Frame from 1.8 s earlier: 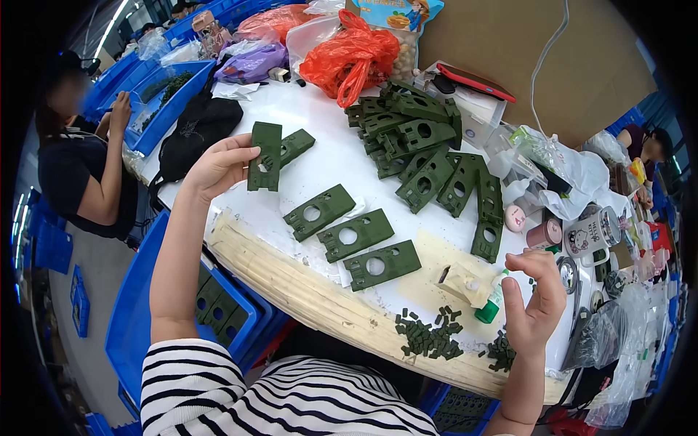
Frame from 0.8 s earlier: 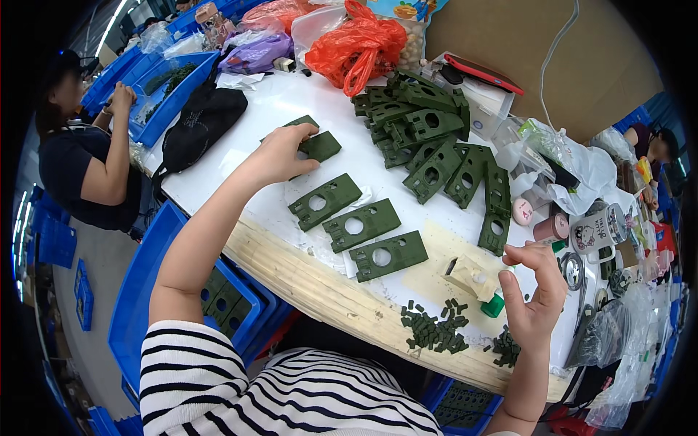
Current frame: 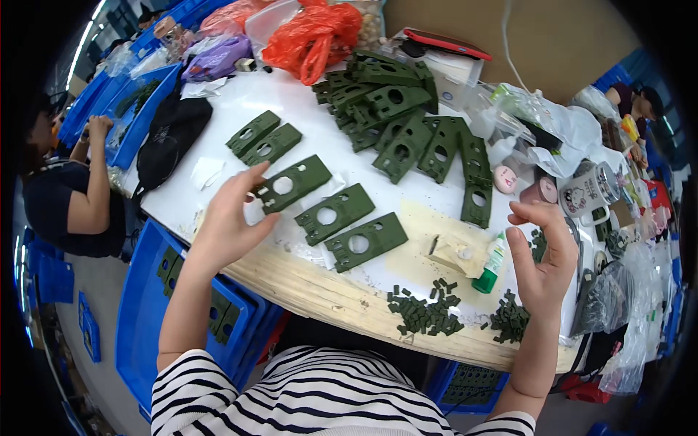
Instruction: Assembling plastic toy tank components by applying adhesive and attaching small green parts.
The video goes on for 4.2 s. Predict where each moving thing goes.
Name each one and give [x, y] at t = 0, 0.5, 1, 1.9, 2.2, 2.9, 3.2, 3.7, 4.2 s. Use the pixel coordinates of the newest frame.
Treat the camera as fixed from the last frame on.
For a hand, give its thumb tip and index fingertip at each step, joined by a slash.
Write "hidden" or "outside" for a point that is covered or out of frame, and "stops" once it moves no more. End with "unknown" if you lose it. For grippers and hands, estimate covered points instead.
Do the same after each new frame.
green toy tank hull: [292, 183] [470, 175] [449, 204] [451, 213] [451, 227] [455, 239] [454, 239] stops
small green plastic part: hidden hidden hidden [525, 214] [490, 232] [482, 230] stops
left hand: [269, 216]/[267, 163] [431, 209]/[448, 148] [409, 232]/[432, 176] [413, 241]/[436, 186] [415, 255]/[440, 200] [416, 264]/[448, 214] [416, 265]/[448, 214] [416, 268]/[445, 219] [413, 269]/[443, 221]
right hand: [509, 229]/[515, 209] [534, 250]/[537, 244] [525, 247]/[531, 241] [527, 220]/[525, 212] [497, 232]/[492, 229] [485, 239]/[489, 234] stops

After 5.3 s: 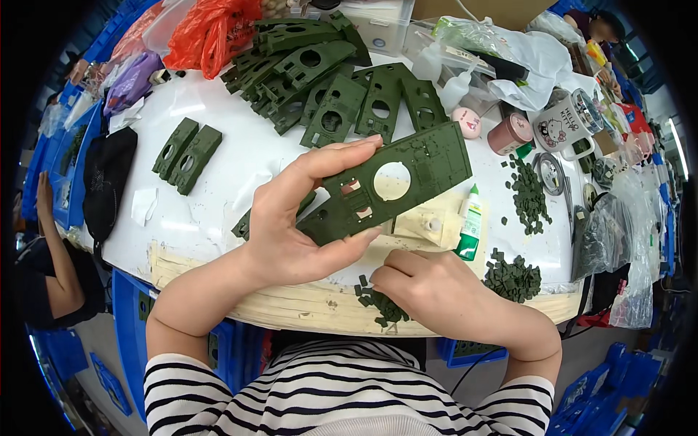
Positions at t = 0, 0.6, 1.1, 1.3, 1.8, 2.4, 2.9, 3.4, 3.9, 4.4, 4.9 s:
green toy tank hull: [399, 178] [399, 177] [398, 174] [400, 176] [395, 160] [420, 212] [417, 243] [416, 241] [415, 242] [415, 242] [425, 231]
small green plastic part: hidden hidden [443, 229] [471, 207] [474, 187] [468, 213] [400, 254] [398, 249] [400, 248] [400, 247] hidden
left hand: [367, 229]/[365, 145] [366, 229]/[368, 148] [366, 226]/[353, 151] [366, 228]/[353, 154] [355, 212]/[343, 128] [374, 244]/[382, 156] [384, 271]/[411, 195] [385, 270]/[412, 194] [386, 270]/[411, 194] [386, 270]/[411, 194] [381, 263]/[406, 182]
right hand: [405, 292]/[392, 281] [394, 289]/[386, 274] [454, 230]/[453, 227] [477, 214]/[471, 203] [479, 199]/[468, 174] [471, 227]/[476, 211] [412, 262]/[419, 254] [410, 259]/[416, 250] [411, 256]/[421, 247] [411, 254]/[419, 246] [408, 258]/[401, 247]

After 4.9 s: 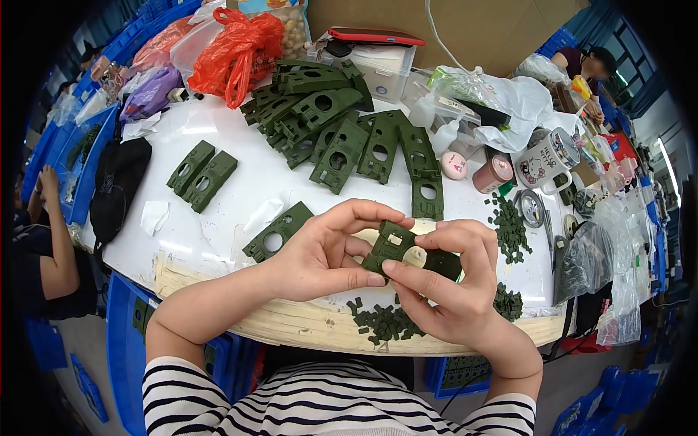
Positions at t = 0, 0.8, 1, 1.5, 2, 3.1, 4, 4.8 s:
green toy tank hull: [414, 256] [411, 254] [411, 254] [413, 251] [395, 253] [353, 212] [350, 202] [364, 221]
small green plastic part: hidden hidden hidden hidden hidden hidden [485, 270] [410, 256]
left hand: [377, 282]/[400, 216] [376, 284]/[398, 218] [376, 285]/[398, 219] [376, 276]/[393, 205] [371, 271]/[383, 197] [290, 153]/[361, 169] [350, 223]/[361, 165] [365, 249]/[375, 176]
right hand: [400, 279]/[395, 268] [401, 277]/[395, 266] [400, 278]/[394, 267] [405, 285]/[424, 214] [386, 292]/[412, 222] [479, 285]/[483, 281] [492, 280]/[490, 271] [418, 262]/[422, 252]

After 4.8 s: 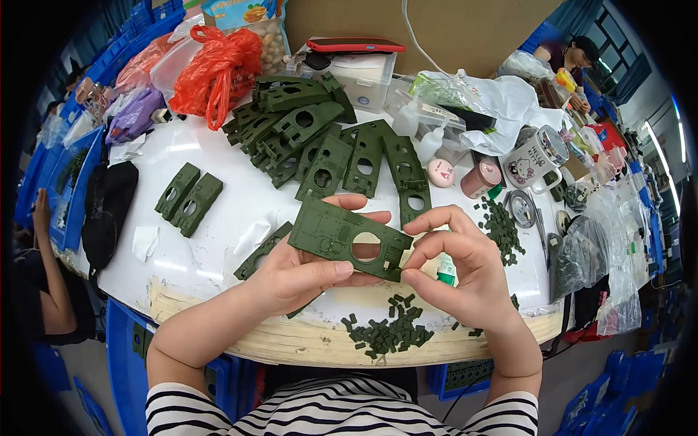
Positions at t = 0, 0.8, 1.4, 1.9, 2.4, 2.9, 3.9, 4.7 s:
green toy tank hull: [351, 240] [354, 246] [352, 246] [353, 248] [342, 242] [336, 244] [340, 248] [349, 230]
left hand: [354, 269]/[360, 193] [358, 271]/[361, 194] [359, 271]/[363, 196] [356, 271]/[363, 199] [349, 265]/[357, 190] [348, 270]/[355, 188] [345, 272]/[347, 186] [349, 240]/[355, 201]
right hand: [409, 277]/[412, 267] [401, 276]/[406, 269] [400, 274]/[407, 266] [401, 273]/[406, 265] [405, 277]/[397, 263] [408, 282]/[410, 244] [396, 284]/[402, 260] [387, 276]/[424, 241]

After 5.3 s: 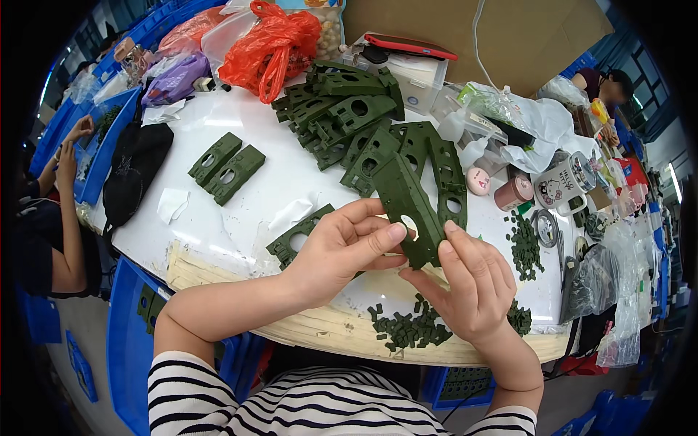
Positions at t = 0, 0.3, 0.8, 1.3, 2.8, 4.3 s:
green toy tank hull: [411, 211] [389, 217] [274, 190] stops
green toy tank hull: [299, 237] [299, 237] [299, 237] [317, 238] [436, 229] [445, 263]
small green plastic part: hidden hidden hidden hidden [506, 208] [451, 250]
left hand: [397, 229]/[400, 212] [394, 231]/[391, 188] [269, 213]/[259, 180] [294, 255]/[288, 225] [372, 249]/[399, 169] [393, 286]/[427, 245]
right hand: [416, 264]/[445, 241] [386, 293]/[406, 260] [421, 274]/[435, 260] [473, 242]/[489, 233] [511, 215]/[507, 205] [452, 260]/[457, 249]

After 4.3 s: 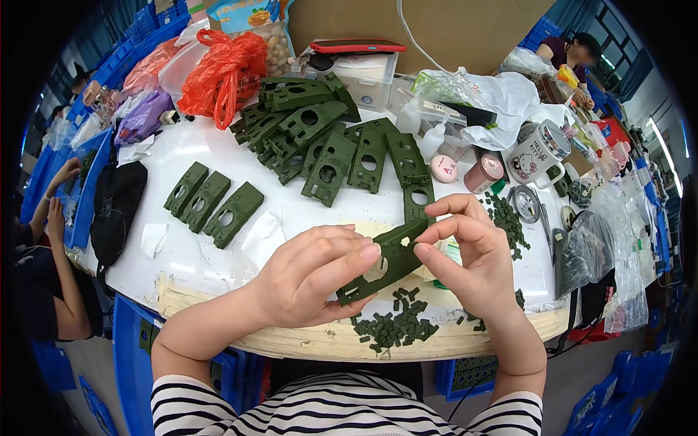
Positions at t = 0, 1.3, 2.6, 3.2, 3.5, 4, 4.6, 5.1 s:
green toy tank hull: [384, 262] [388, 267] [375, 255] [328, 196] [339, 203] [362, 260] [371, 282] [380, 296]
small green plastic part: hidden hidden hidden hidden hidden [423, 247] [422, 240] [393, 277]
left hand: [364, 288]/[376, 245] [372, 297]/[372, 266] [356, 304]/[345, 202] [306, 206]/[304, 153] [321, 210]/[323, 154] [342, 228]/[374, 198] [360, 256]/[386, 221] [372, 303]/[396, 240]
right hand: [417, 254]/[421, 242] [412, 254]/[421, 251] [439, 254]/[439, 249] [368, 325]/[352, 311] [365, 331]/[357, 323] [426, 261]/[417, 235] [429, 244]/[422, 236] [398, 286]/[402, 278]

